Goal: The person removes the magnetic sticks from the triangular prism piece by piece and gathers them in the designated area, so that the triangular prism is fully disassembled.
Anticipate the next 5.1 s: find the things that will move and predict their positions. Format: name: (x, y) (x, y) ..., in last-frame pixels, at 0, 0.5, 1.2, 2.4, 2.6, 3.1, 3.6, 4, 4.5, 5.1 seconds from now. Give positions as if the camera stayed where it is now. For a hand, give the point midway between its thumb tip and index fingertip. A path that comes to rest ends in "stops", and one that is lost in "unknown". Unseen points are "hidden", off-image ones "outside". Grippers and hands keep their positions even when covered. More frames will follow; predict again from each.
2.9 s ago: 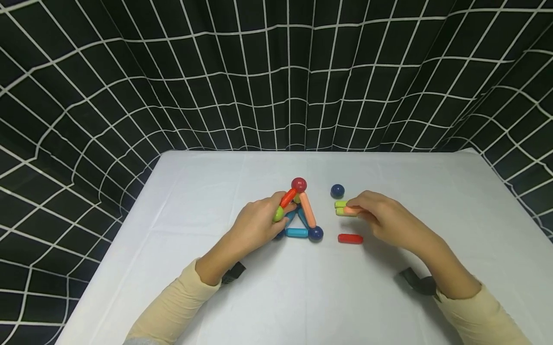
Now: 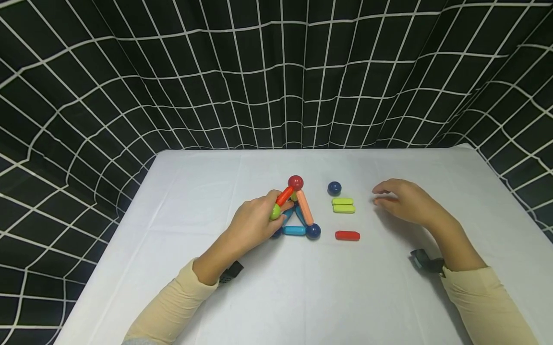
green magnetic ball: (276, 212) (275, 212) (276, 213) (274, 212) (274, 211) (278, 206) (290, 196) (300, 188) (316, 175) (345, 167)
left hand: (288, 209) (287, 209) (289, 211) (287, 216) (287, 217) (286, 220) (289, 217) stops
right hand: (380, 199) (370, 201) (310, 213) (278, 219) (279, 218) (281, 212) (292, 201) (302, 191) (319, 178) (347, 170)

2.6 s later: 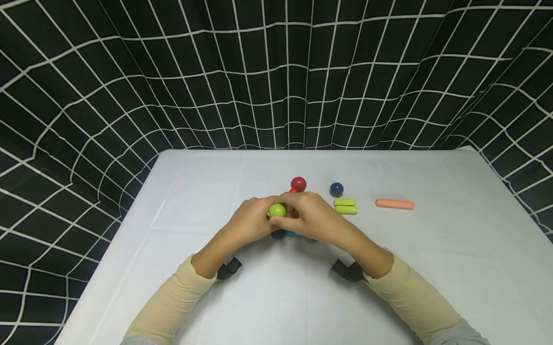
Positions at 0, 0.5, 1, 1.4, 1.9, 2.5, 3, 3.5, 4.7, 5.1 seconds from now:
green magnetic ball: (276, 212) (281, 207) (293, 196) (303, 188) (320, 176) (348, 168) (354, 179) (351, 185) stops
right hand: (282, 219) (284, 212) (295, 201) (305, 192) (322, 179) (350, 171) (357, 181) stops

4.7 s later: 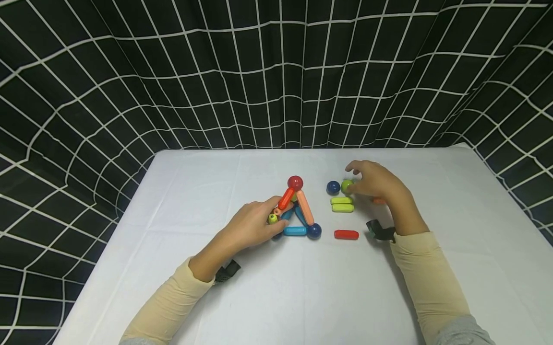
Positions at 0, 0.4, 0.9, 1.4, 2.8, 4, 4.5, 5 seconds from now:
short red magnetic stick: (286, 198) (286, 198) (286, 198) (290, 201) (308, 189) (317, 185) (327, 204) (339, 221)
right hand: (352, 181) (353, 181) (318, 181) (295, 206) (305, 190) (318, 185) (323, 205) (335, 223)

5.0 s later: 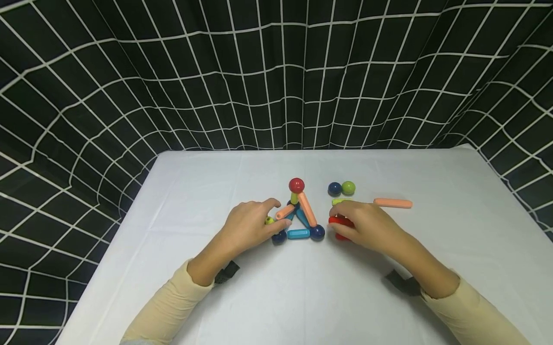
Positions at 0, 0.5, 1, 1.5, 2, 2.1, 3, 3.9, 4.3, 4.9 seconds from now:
short red magnetic stick: (340, 222) (347, 235) (345, 246) (347, 249) (349, 245) (349, 244) (347, 243) hidden hidden hidden
short green magnetic stick: (270, 220) (275, 225) (279, 230) (280, 229) (281, 229) (281, 229) (281, 229) (283, 228) (280, 230) (286, 235)
left hand: (289, 214) (291, 212) (293, 212) (295, 211) (295, 211) (295, 211) (295, 211) (282, 211) (294, 224) (294, 224)
right hand: (336, 225) (344, 237) (347, 250) (349, 253) (355, 250) (355, 250) (351, 243) (328, 234) (290, 237) (294, 238)

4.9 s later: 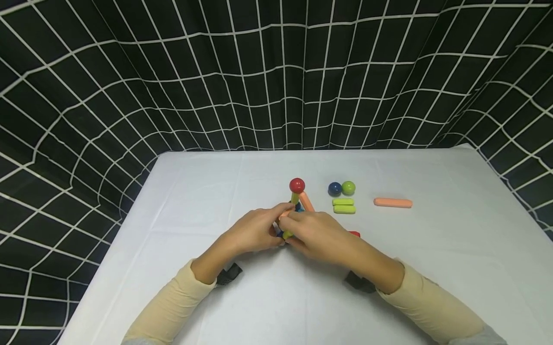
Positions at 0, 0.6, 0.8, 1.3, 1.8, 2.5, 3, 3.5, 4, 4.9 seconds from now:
short green magnetic stick: (287, 235) (288, 239) (288, 240) (288, 240) (287, 241) (286, 244) (308, 242) (337, 217) (343, 216) (343, 216)
right hand: (294, 238) (294, 243) (293, 242) (294, 243) (293, 244) (290, 246) (314, 243) (343, 219) (352, 217) (352, 218)

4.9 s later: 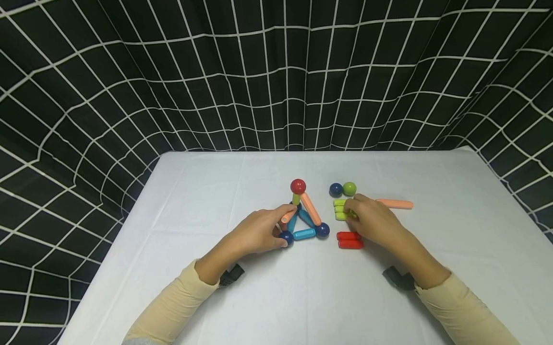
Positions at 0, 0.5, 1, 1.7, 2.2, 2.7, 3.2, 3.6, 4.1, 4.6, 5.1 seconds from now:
long orange magnetic stick: (288, 217) (289, 215) (288, 215) (282, 221) (290, 219) (299, 224) (299, 223) (298, 228) (308, 228) (326, 224) (351, 217)
magnetic stick-and-ball prism structure: (302, 218) (302, 218) (300, 218) (297, 205) (292, 214) (293, 225) stops
left hand: (296, 227) (296, 221) (294, 214) (295, 207) (295, 211) (288, 222) stops
right hand: (353, 218) (349, 218) (312, 222) (289, 226) (297, 231) (307, 231) (309, 231) (313, 231) (325, 227) (343, 221) (369, 215)

